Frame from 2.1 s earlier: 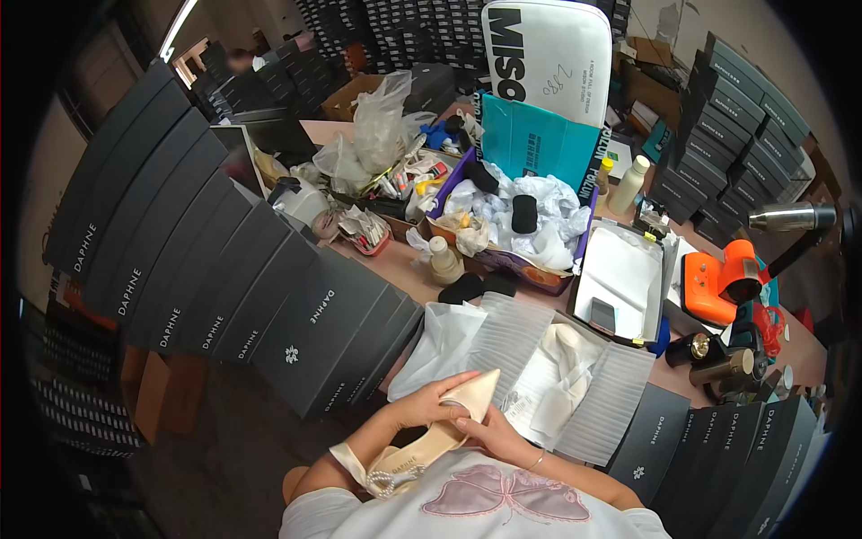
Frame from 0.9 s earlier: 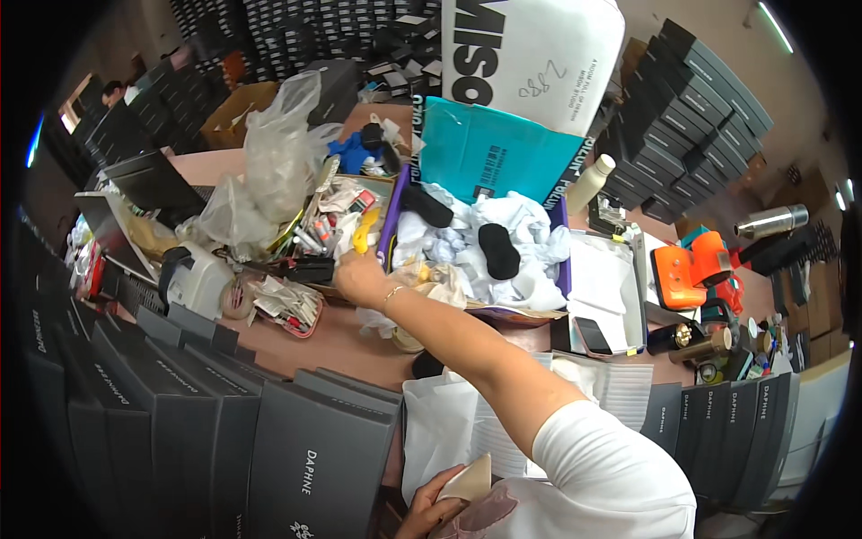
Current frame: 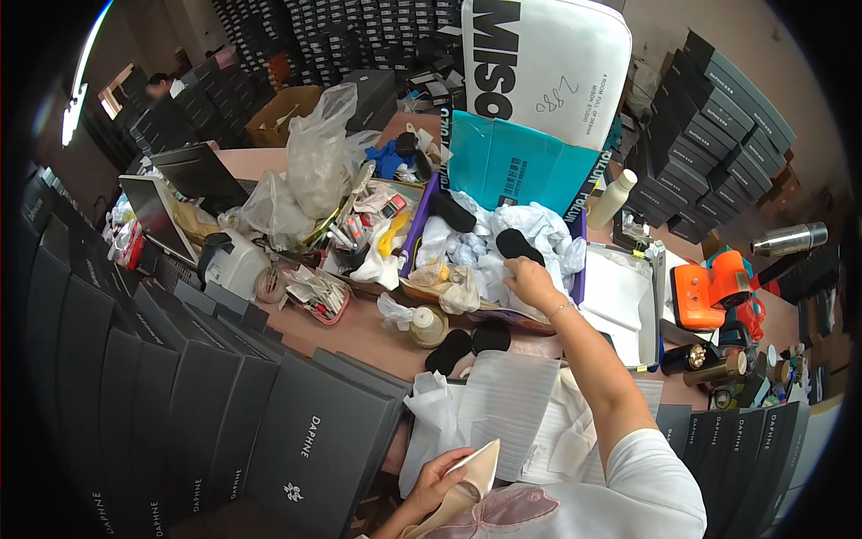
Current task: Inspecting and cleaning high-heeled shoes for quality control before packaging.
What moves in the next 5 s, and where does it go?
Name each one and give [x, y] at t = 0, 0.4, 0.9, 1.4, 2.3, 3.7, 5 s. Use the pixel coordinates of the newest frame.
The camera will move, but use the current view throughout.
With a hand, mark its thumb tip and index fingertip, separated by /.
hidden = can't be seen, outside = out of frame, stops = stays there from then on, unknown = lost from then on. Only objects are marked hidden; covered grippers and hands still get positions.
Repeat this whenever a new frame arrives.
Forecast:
cream pointed high-heeled shoe: [461, 490] [463, 490] [466, 489] [475, 468] hidden [473, 464] [473, 473]
black oval sponge: [519, 248] [522, 228] [548, 222] stops
large white cloth: hidden hidden hidden hidden [512, 249] [503, 256] [490, 237]
crumpled white tissue paper bunch: [496, 256] [496, 261] [493, 253] [496, 254] [489, 265] [477, 271] [477, 271]
left hand: [466, 469]/[471, 451] [468, 465]/[473, 449] [474, 467]/[477, 450] [474, 452]/[478, 441] unknown
right hand: [507, 279]/[506, 265] [511, 257]/[510, 255] [501, 287]/[495, 271] [507, 259]/[512, 243] [525, 314]/[521, 297] [527, 286]/[518, 253] [562, 329]/[541, 308]

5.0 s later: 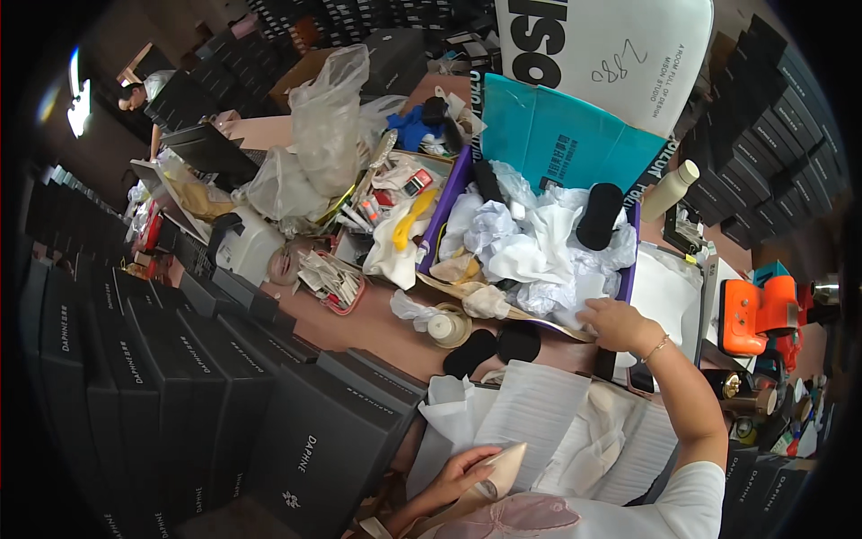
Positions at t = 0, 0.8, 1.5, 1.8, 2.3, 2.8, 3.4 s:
cream pointed high-heeled shoe: [480, 490] [483, 486] [482, 482] [483, 483] [485, 489] [508, 497] hidden
stack of flat white sheets: [663, 299] [663, 299] [663, 299] [663, 299] [663, 299] [641, 305] [642, 340]
left hand: [490, 466]/[498, 450] [486, 471]/[492, 455] [484, 469]/[490, 453] [483, 469]/[490, 454] [487, 472]/[493, 458] [511, 480]/[515, 465] unknown
right hand: [599, 342]/[579, 315] [579, 290]/[568, 275] [603, 289]/[592, 273] [566, 328]/[561, 313] [648, 349]/[662, 336] [656, 316]/[671, 314] [619, 373]/[616, 355]

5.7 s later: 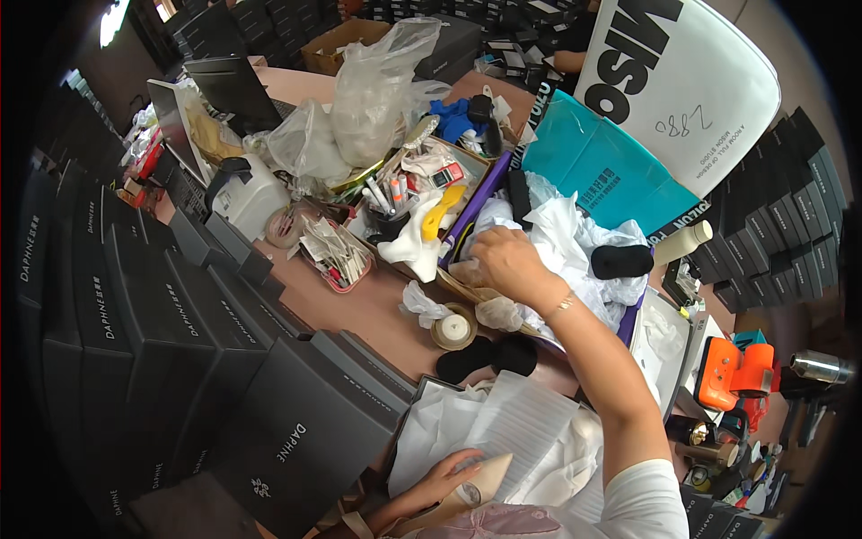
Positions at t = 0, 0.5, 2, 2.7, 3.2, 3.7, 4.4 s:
large white cloth: [563, 243] [577, 237] [573, 259] [530, 248] [580, 257] [659, 344] [658, 350]
crumpled white tissue paper bunch: [552, 269] [578, 290] [551, 278] [564, 282] [564, 282] [564, 282] [547, 276]
right hand: [487, 266]/[478, 252] [554, 278]/[549, 261] [485, 278]/[483, 252] [505, 301]/[503, 295] [608, 285]/[621, 254] [684, 348]/[689, 340] [542, 323]/[559, 307]

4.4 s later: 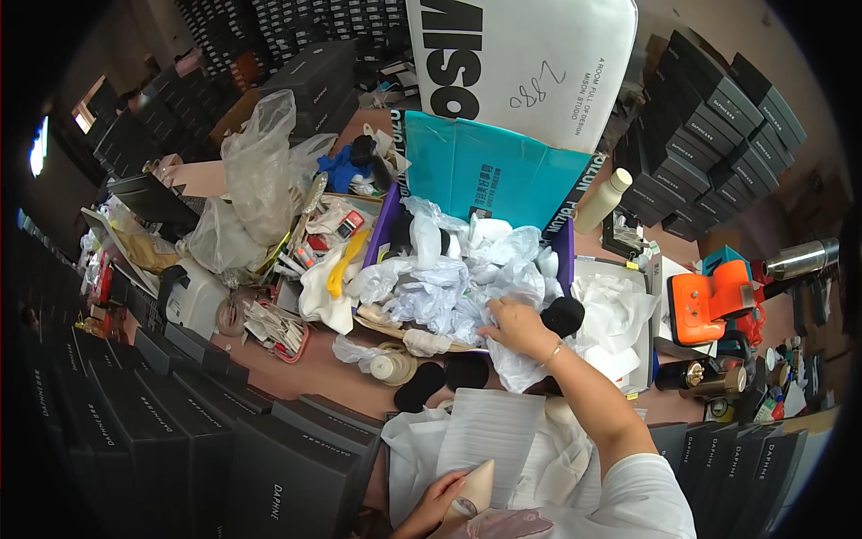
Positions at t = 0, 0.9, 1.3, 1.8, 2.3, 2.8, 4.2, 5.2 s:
cream pointed high-heeled shoe: [466, 504] [465, 509] [466, 511] [452, 506] [454, 499] [448, 500] outside outside
off-white stained rag: [325, 292] [325, 292] [325, 292] [282, 274] [302, 302] [313, 302] stops
small white wiping cloth: hidden hidden hidden hidden hidden [349, 261] [505, 519] [562, 490]
left hand: [461, 480]/[465, 471] [462, 484]/[471, 477] [463, 486]/[472, 477] [438, 487]/[452, 479] [439, 485]/[449, 478] [435, 481]/[447, 476] [494, 525]/[505, 513] outside/[488, 514]
right hand: [482, 331]/[495, 310] [482, 303]/[499, 288] [346, 323]/[294, 309] [291, 248]/[296, 236] [322, 303]/[324, 303] [348, 254]/[361, 251] [548, 510]/[544, 471] [605, 497]/[613, 496]

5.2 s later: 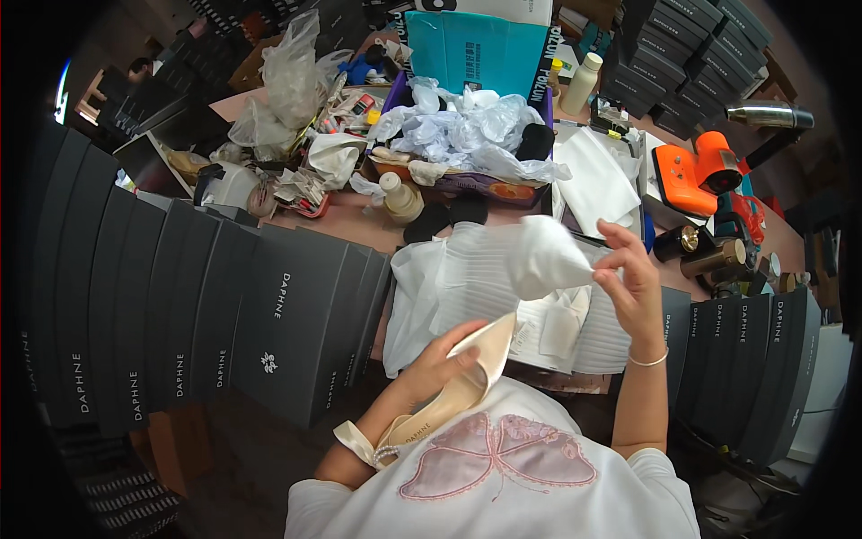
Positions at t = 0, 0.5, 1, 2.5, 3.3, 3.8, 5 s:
cream pointed high-heeled shoe: [451, 395] [462, 395] [448, 396] [443, 388] [425, 411] [464, 405] [458, 424]
small white wiping cloth: [545, 257] [542, 346] [504, 338] [462, 212] [425, 201] [521, 379] [509, 403]
left hand: [479, 352]/[485, 325] [489, 381]/[497, 332] [465, 368]/[472, 332] [445, 363]/[448, 334] [437, 389]/[437, 352] [490, 389]/[505, 347] [486, 405]/[500, 370]
right hand: [592, 272]/[600, 269] [538, 342]/[547, 337] [499, 335]/[496, 313] [486, 185]/[495, 185] [431, 205]/[428, 199] [525, 395]/[524, 377] [511, 412]/[508, 401]

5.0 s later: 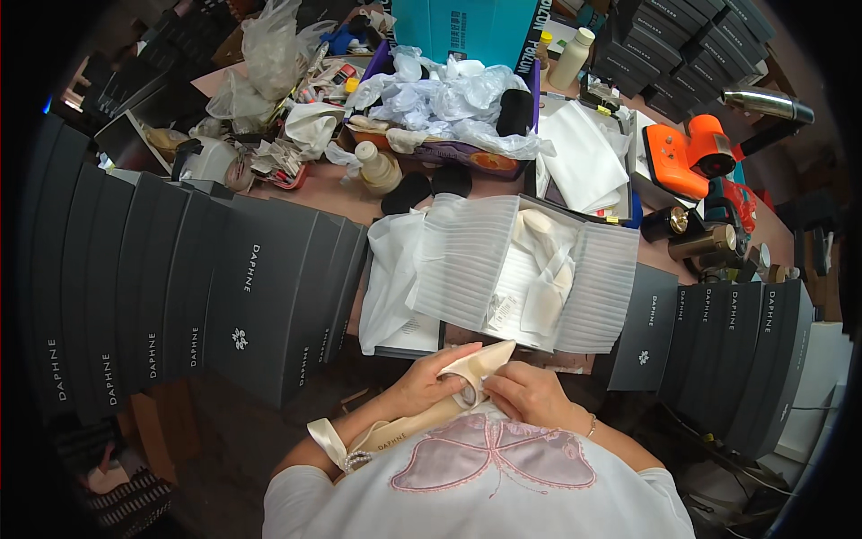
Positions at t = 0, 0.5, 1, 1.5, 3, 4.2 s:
small white wiping cloth: [486, 381] [484, 381] [487, 380] [490, 361] [485, 376] [488, 350]
right hand: [489, 392]/[486, 379] [491, 391]/[487, 379] [497, 393]/[493, 382] [494, 381]/[490, 371] [500, 391]/[492, 381] [494, 371]/[493, 361]

